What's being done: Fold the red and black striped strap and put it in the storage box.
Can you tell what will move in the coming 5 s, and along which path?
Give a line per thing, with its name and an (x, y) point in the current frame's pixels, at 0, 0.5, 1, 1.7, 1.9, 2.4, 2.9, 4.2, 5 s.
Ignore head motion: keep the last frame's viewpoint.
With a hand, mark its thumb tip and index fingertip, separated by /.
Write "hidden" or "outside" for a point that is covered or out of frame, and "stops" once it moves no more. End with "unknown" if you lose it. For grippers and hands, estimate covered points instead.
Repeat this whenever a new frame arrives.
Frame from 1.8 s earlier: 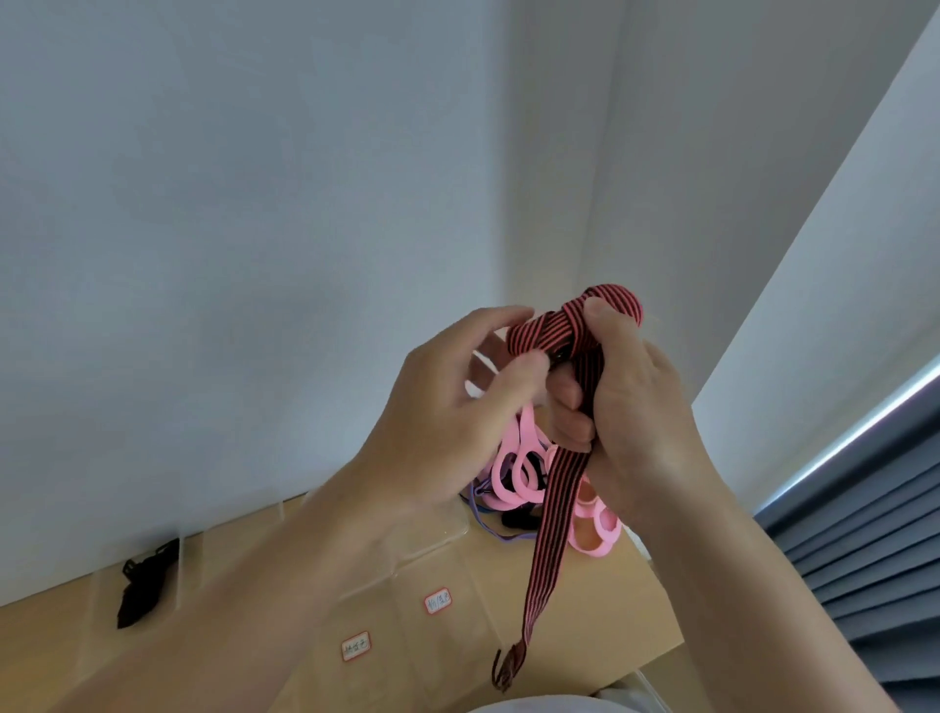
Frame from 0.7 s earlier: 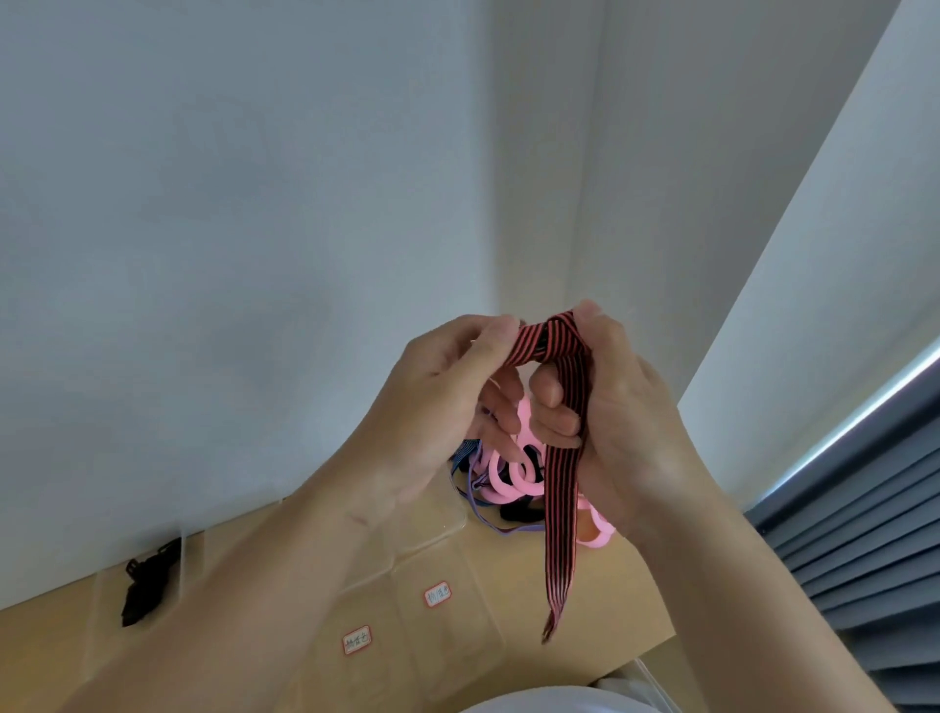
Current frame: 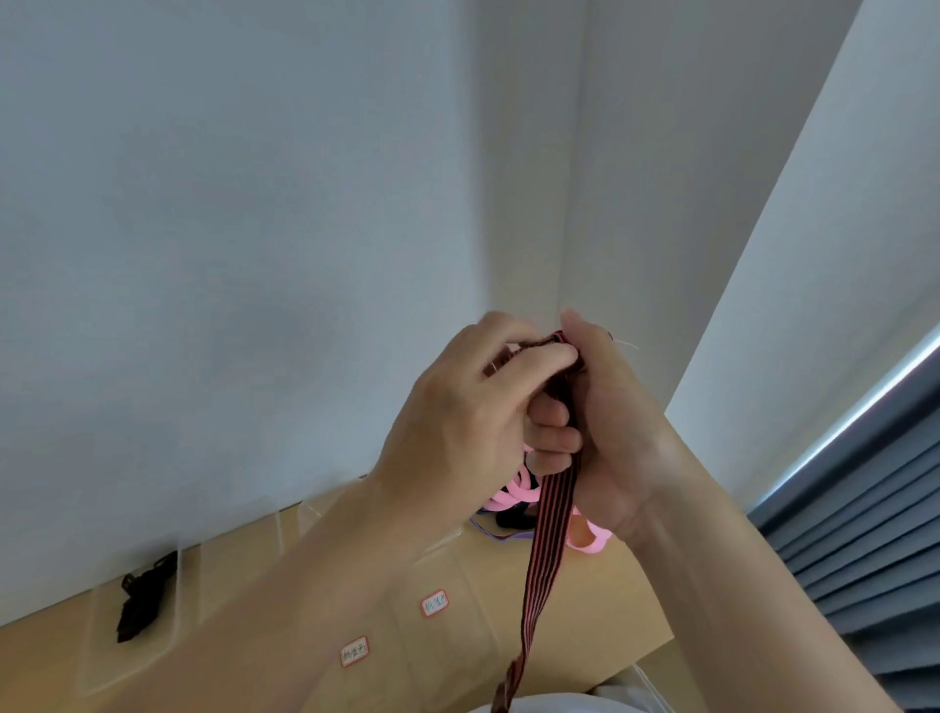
red and black striped strap: (558, 360) (542, 346) (540, 406) (469, 320) (520, 284) (603, 262) (535, 332) (493, 374) (518, 455)
left hand: (523, 369)/(564, 339) (521, 367)/(513, 335) (500, 430)/(518, 399) (506, 317)/(472, 299) (543, 274)/(496, 275) (603, 254)/(577, 255) (525, 314)/(544, 298) (499, 361)/(476, 364) (506, 417)/(511, 419)
right hand: (557, 312)/(531, 378) (553, 323)/(516, 423) (524, 377)/(509, 451) (513, 364)/(536, 288) (557, 315)/(574, 254) (636, 293)/(665, 328) (597, 344)/(550, 345) (481, 550)/(499, 537) (526, 417)/(518, 403)

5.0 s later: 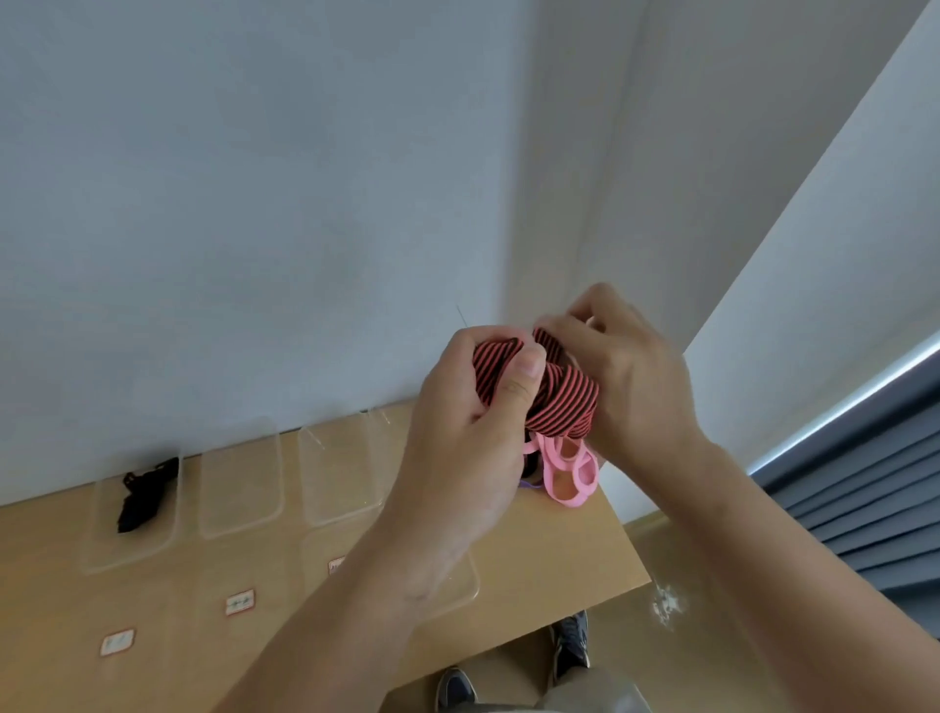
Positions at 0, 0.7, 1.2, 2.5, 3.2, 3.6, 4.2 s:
red and black striped strap: (538, 385) (510, 388) (524, 386) (511, 354) (500, 365) (480, 366) (468, 364)
left hand: (539, 341)/(539, 347) (514, 350)/(514, 347) (543, 348)/(542, 342) (519, 349)/(513, 332) (525, 372)/(522, 302) (506, 355)/(518, 347) (464, 317)/(465, 358)
right hand: (546, 356)/(540, 342) (543, 378)/(553, 384) (546, 331)/(487, 353) (570, 271)/(534, 322) (492, 320)/(495, 351) (554, 243)/(524, 304) (458, 401)/(520, 400)

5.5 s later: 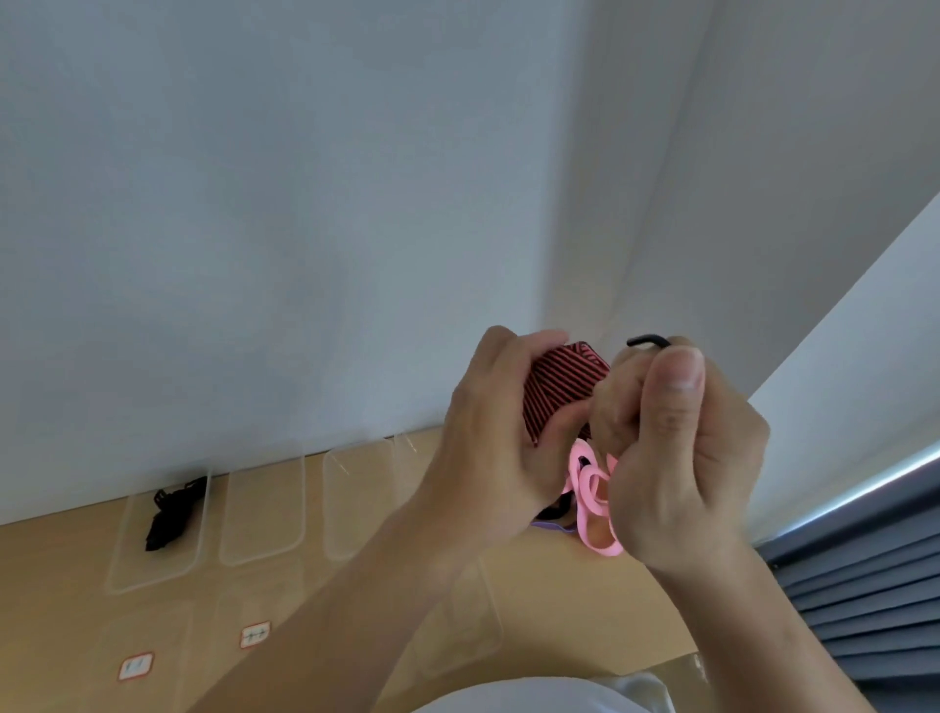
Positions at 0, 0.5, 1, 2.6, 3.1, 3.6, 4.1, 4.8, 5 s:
red and black striped strap: (560, 387) (556, 389) (508, 350) (519, 368) (510, 381) (551, 447) (521, 633) (352, 604) (268, 551)
left hand: (581, 399)/(565, 336) (564, 396)/(547, 344) (532, 353)/(500, 307) (551, 372)/(544, 316) (493, 419)/(476, 358) (544, 493)/(509, 432) (542, 687)/(500, 657) (353, 649)/(355, 595) (268, 583)/(274, 546)
right hand: (690, 335)/(630, 427) (648, 334)/(594, 395) (624, 334)/(575, 350) (534, 333)/(490, 343) (552, 391)/(543, 357) (603, 452)/(599, 414) (578, 623)/(549, 571) (376, 573)/(388, 552) (287, 577)/(300, 548)

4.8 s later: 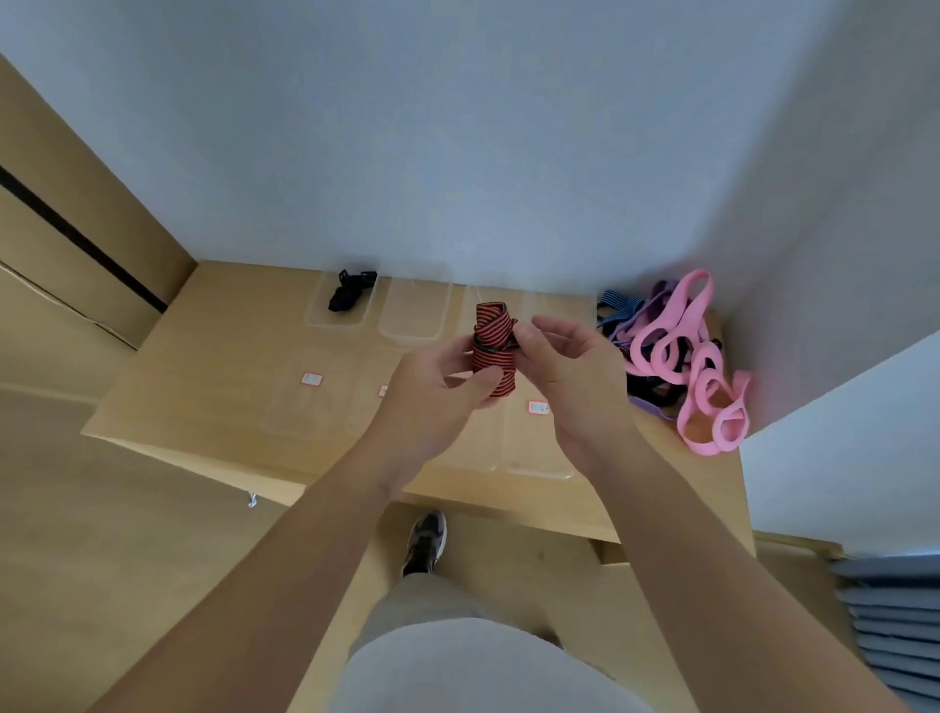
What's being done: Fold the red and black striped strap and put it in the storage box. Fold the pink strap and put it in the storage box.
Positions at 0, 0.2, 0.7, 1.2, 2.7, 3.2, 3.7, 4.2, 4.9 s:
red and black striped strap: (493, 348) (434, 304) (398, 287) (407, 292) stops
left hand: (490, 371)/(499, 341) (432, 322)/(441, 299) (393, 292)/(397, 294) (403, 297)/(396, 300) (485, 334)/(486, 313) (572, 460)/(574, 416) (629, 452)/(626, 426) (660, 353)/(655, 358) (655, 345)/(654, 336)
right hand: (521, 329)/(530, 324) (446, 323)/(457, 311) (386, 303)/(399, 296) (399, 303)/(410, 294) (551, 353)/(568, 356) (614, 462)/(631, 449) (664, 468)/(671, 456) (687, 376)/(673, 384) (678, 340)/(671, 353)

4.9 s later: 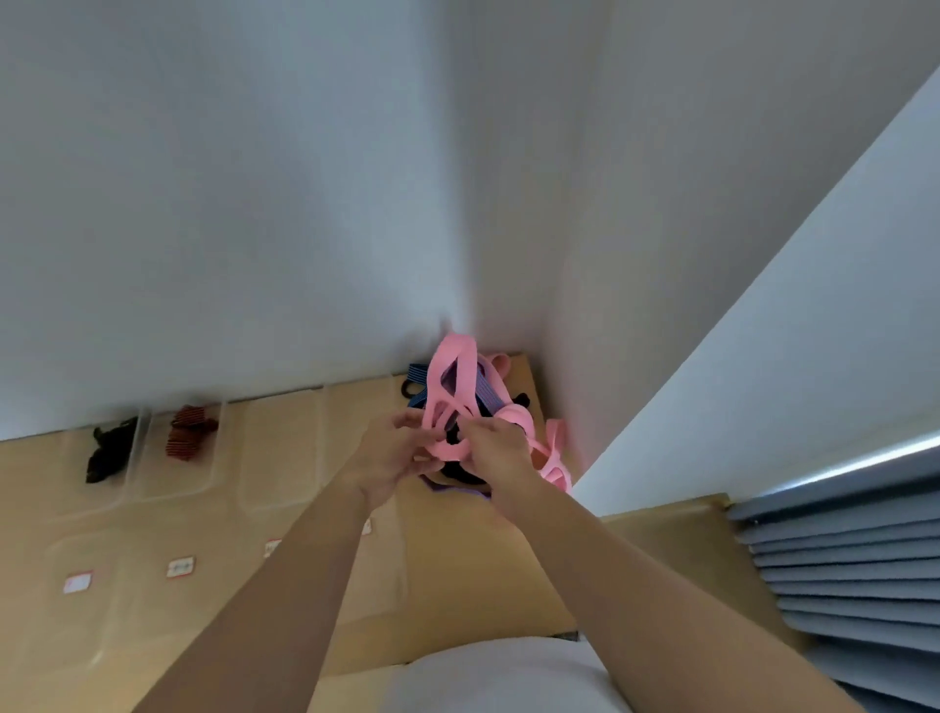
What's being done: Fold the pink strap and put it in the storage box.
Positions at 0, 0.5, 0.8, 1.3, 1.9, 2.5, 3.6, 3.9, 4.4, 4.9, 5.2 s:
pink strap with loop handles: (451, 391) (428, 382) (448, 358) (421, 327) (394, 306) (376, 344) (467, 354) (467, 370) (427, 370) (413, 393) (402, 394)
left hand: (441, 441)/(441, 427) (408, 368)/(420, 358) (417, 327)/(434, 310) (369, 293)/(389, 270) (310, 254)/(324, 225) (287, 264)/(269, 230) (429, 386)/(451, 381) (436, 371)/(456, 421) (385, 330)/(416, 343) (321, 274)/(399, 329) (347, 380)/(380, 339)
right hand: (462, 430)/(459, 444) (433, 375)/(418, 357) (449, 326)/(438, 318) (413, 307)/(398, 289) (326, 263)/(340, 245) (320, 262)/(314, 244) (437, 255)/(433, 251) (425, 273)/(425, 264) (415, 368)/(388, 359) (399, 400)/(378, 400) (397, 396)/(373, 395)

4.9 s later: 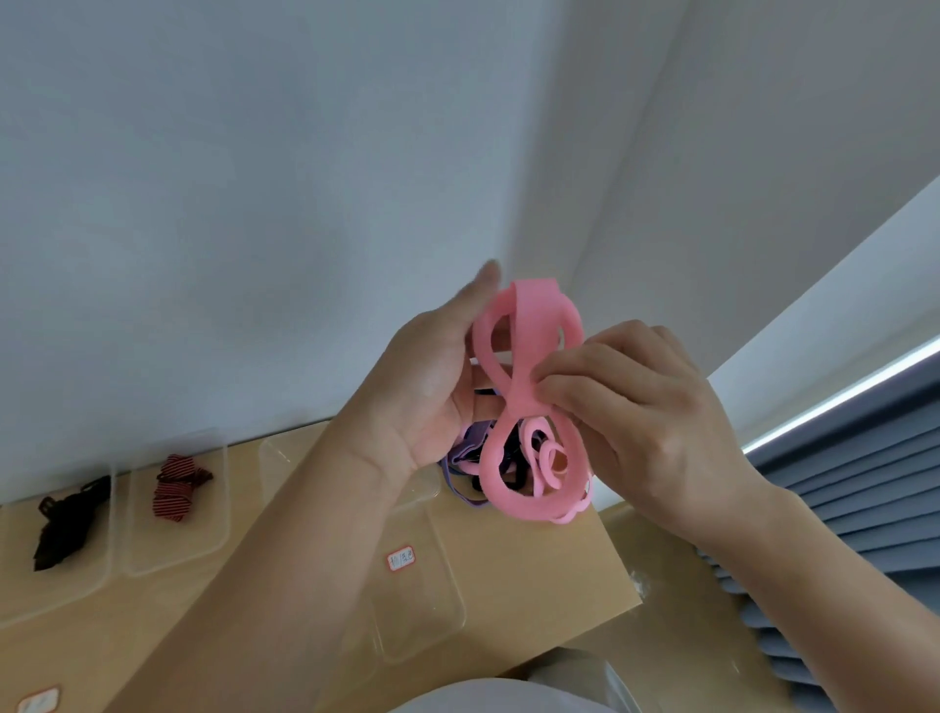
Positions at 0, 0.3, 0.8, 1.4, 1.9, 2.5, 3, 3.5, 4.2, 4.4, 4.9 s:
pink strap with loop handles: (529, 391) (525, 393) (506, 393) (524, 389) (504, 394) (530, 439) (530, 460) (517, 403) (526, 378) (523, 378) (513, 388)
left hand: (499, 280)/(537, 330) (534, 370)/(544, 336) (517, 376)/(511, 325) (535, 419)/(541, 358) (513, 432)/(537, 364) (525, 487)/(555, 468) (539, 505)/(557, 456) (533, 435)/(540, 393) (524, 381)/(513, 348) (529, 394)/(509, 349) (503, 406)/(495, 374)
right hand: (566, 387)/(552, 388) (569, 382)/(552, 383) (543, 458)/(542, 432) (568, 353)/(578, 336) (571, 371)/(552, 339) (569, 371)/(540, 357) (540, 410)/(544, 407) (545, 383)/(520, 366) (558, 365)/(552, 347) (553, 359)/(548, 347) (542, 386)/(524, 371)

